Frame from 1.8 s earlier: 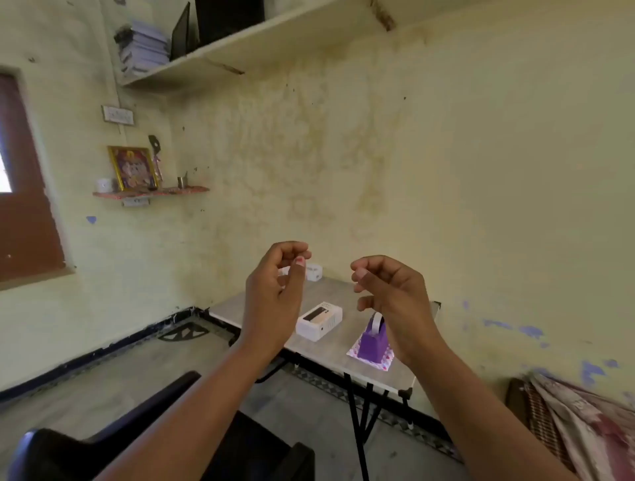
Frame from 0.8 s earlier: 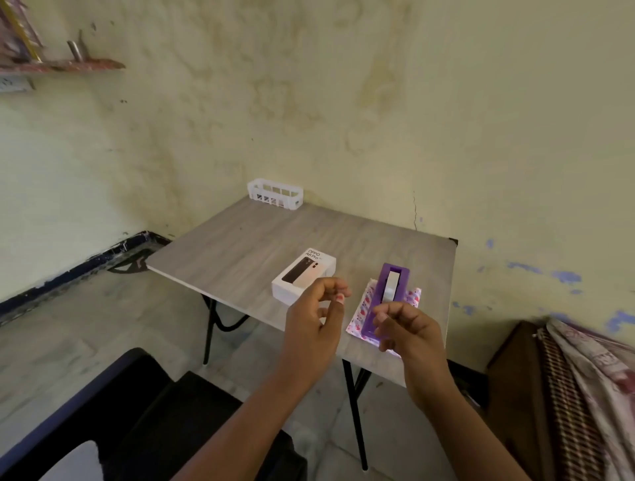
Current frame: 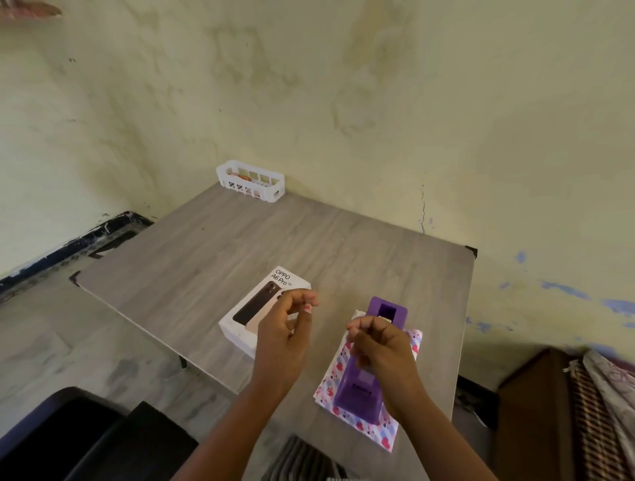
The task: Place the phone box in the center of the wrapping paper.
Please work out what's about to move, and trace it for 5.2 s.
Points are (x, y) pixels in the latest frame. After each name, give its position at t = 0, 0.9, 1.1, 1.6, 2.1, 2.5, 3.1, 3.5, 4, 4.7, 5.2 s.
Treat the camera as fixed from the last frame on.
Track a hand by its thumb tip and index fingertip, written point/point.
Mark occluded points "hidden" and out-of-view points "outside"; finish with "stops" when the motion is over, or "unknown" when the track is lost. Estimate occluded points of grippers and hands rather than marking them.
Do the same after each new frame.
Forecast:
white OPPO phone box: (261, 308) (261, 308) (261, 308) (268, 310) (267, 309) (223, 280) (183, 268) stops
heart-patterned wrapping paper: (362, 387) (362, 387) (362, 387) (362, 387) (362, 387) (362, 387) (362, 387) (362, 387) (362, 387) (357, 368) (321, 326)
purple tape dispenser: (370, 359) (370, 359) (370, 359) (370, 359) (370, 359) (370, 359) (370, 359) (370, 359) (375, 345) (378, 353) (390, 357)
left hand: (308, 304)/(316, 298) (255, 265)/(262, 255) (256, 277)/(263, 268) (257, 293)/(267, 279) (253, 295)/(264, 278) (208, 265)/(221, 251) (169, 255)/(181, 243) (209, 256)/(218, 232) (303, 365)/(337, 344) (316, 372)/(345, 363) (267, 333)/(295, 323)
right hand: (356, 330)/(348, 332) (297, 300)/(294, 295) (291, 307)/(293, 302) (287, 312)/(290, 311) (283, 307)/(282, 304) (233, 277)/(235, 272) (187, 266)/(196, 260) (228, 275)/(243, 271) (332, 346)/(383, 344) (341, 371)/(381, 382) (356, 374)/(393, 384)

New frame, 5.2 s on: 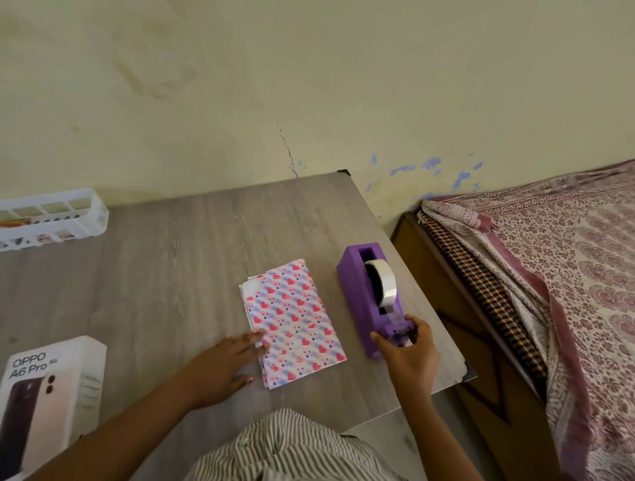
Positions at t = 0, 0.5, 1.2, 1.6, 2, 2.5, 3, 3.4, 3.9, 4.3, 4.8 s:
heart-patterned wrapping paper: (293, 322) (277, 329) (185, 344) (224, 324) (213, 335) (226, 331) (211, 332) (206, 324) (197, 288) (167, 247) (197, 312)
left hand: (255, 377)/(268, 342) (235, 387)/(250, 364) (171, 388)/(158, 352) (179, 398)/(180, 370) (174, 356)/(171, 338) (178, 328)/(149, 303) (163, 308)/(149, 288) (157, 297)/(135, 275) (126, 271)/(122, 268) (107, 298)/(107, 292) (126, 409)/(129, 409)
right hand: (373, 333)/(402, 315) (325, 342)/(353, 296) (221, 363)/(213, 373) (270, 353)/(268, 355) (250, 355)/(256, 374) (258, 290)/(280, 273) (271, 284)/(275, 283) (273, 271)/(277, 277) (278, 245)/(275, 243) (296, 260)/(280, 255) (300, 325)/(295, 332)

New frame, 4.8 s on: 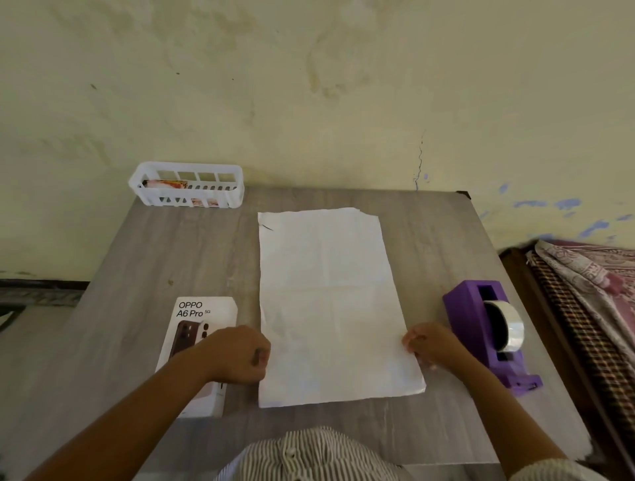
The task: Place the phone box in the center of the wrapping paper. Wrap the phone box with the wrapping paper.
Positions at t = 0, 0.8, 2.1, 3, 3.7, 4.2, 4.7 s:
white OPPO phone box: (195, 350) (192, 338) (324, 313) (324, 312) (324, 312) hidden hidden
heart-patterned wrapping paper: (330, 303) (318, 315) (318, 315) (315, 312) (323, 332) (317, 340) (318, 344)
left hand: (263, 369)/(261, 368) (223, 337)/(168, 290) (328, 339)/(350, 286) (343, 329)/(340, 292) (337, 300)/(333, 261) (305, 375)/(315, 353) (342, 353)/(345, 311)
right hand: (411, 341)/(405, 346) (316, 381)/(313, 340) (378, 345)/(374, 331) (349, 241)/(359, 223) (387, 278)/(384, 272) (388, 339)/(391, 325) (354, 396)/(342, 374)

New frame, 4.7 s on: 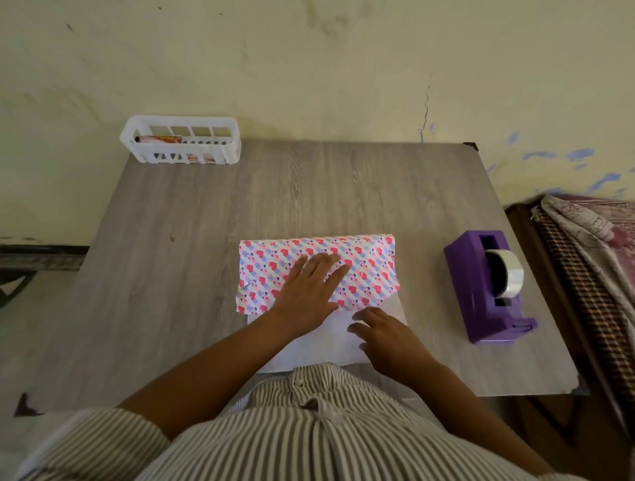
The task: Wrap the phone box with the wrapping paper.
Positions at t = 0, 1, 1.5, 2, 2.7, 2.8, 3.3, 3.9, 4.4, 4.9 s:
white OPPO phone box: hidden hidden (338, 255) (346, 247) (336, 251) (335, 252) (329, 254) (326, 243) (326, 229) (326, 233)
heart-patterned wrapping paper: (319, 293) (324, 284) (324, 281) (325, 279) (327, 282) (327, 281) (325, 280) (324, 265) stops
left hand: (343, 301)/(345, 262) (347, 274)/(344, 236) (342, 236)/(340, 205) (340, 251)/(347, 207) (327, 281)/(336, 238) (337, 280)/(341, 239) (342, 181)/(354, 166) (313, 305)/(291, 266) (307, 311)/(288, 293) (322, 307)/(303, 277)
right hand: (354, 340)/(343, 321) (364, 348)/(349, 328) (364, 348)/(350, 329) (364, 347)/(350, 329) (359, 341)/(349, 327) (358, 340)/(349, 326) (330, 283)/(328, 229) (325, 262)/(325, 217) (323, 247)/(324, 202) (328, 192)/(336, 167)

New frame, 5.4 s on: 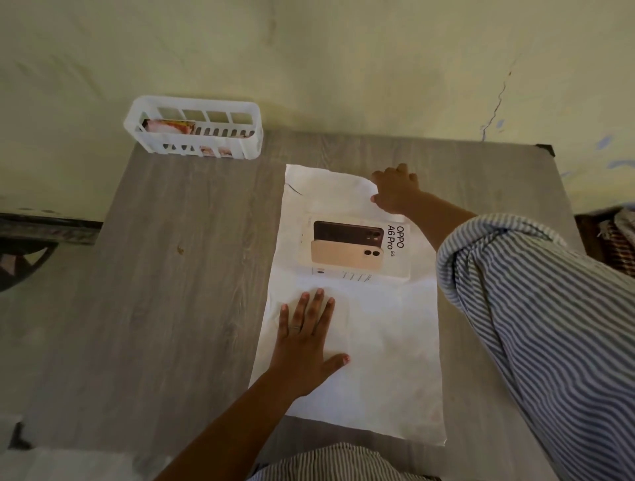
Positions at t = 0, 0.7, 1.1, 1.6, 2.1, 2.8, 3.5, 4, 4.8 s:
white OPPO phone box: (357, 249) (357, 249) (357, 249) (357, 249) (357, 249) (357, 249) (357, 249) (357, 249) (359, 283)
heart-patterned wrapping paper: (352, 298) (355, 297) (354, 304) (353, 323) (351, 321) (353, 333) (349, 336) (350, 343) (357, 337)
left hand: (348, 348)/(326, 302) (347, 347)/(325, 302) (347, 346)/(324, 303) (349, 348)/(330, 294) (347, 351)/(329, 296) (357, 287)/(354, 225) (361, 293)/(362, 247) (368, 285)/(365, 246) (339, 221)/(355, 208)
right hand: (374, 194)/(378, 181) (393, 185)/(388, 181) (387, 210)/(384, 197) (391, 229)/(384, 228) (384, 259)/(375, 239) (392, 292)/(380, 266) (386, 309)/(386, 263) (383, 306)/(409, 278) (369, 306)/(371, 239)

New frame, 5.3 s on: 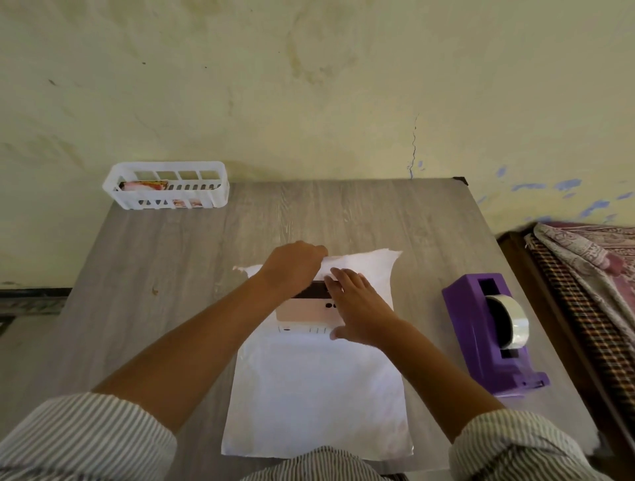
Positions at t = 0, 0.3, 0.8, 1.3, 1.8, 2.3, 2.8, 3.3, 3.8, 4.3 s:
white OPPO phone box: (317, 306) (334, 327) (334, 327) (334, 327) (334, 327) (334, 327) (316, 299) (318, 284) (325, 290) (327, 302)
heart-patterned wrapping paper: (317, 352) (318, 356) (320, 357) (323, 359) (317, 344) (319, 344) (311, 340) (315, 330) (316, 333) (316, 342)
left hand: (316, 257)/(322, 252) (315, 304)/(326, 286) (307, 351)/(314, 332) (330, 324)/(341, 290) (323, 309)/(338, 277) (298, 314)/(326, 273) (292, 283)/(302, 256) (288, 229)/(295, 235) (294, 236)/(302, 242) (298, 284)/(309, 282)
right hand: (328, 331)/(327, 272) (346, 341)/(356, 298) (355, 345)/(357, 324) (356, 352)/(357, 328) (378, 394)/(376, 368) (367, 353)/(373, 320) (325, 327)/(322, 272) (326, 309)/(326, 255) (332, 316)/(333, 259) (366, 278)/(364, 251)

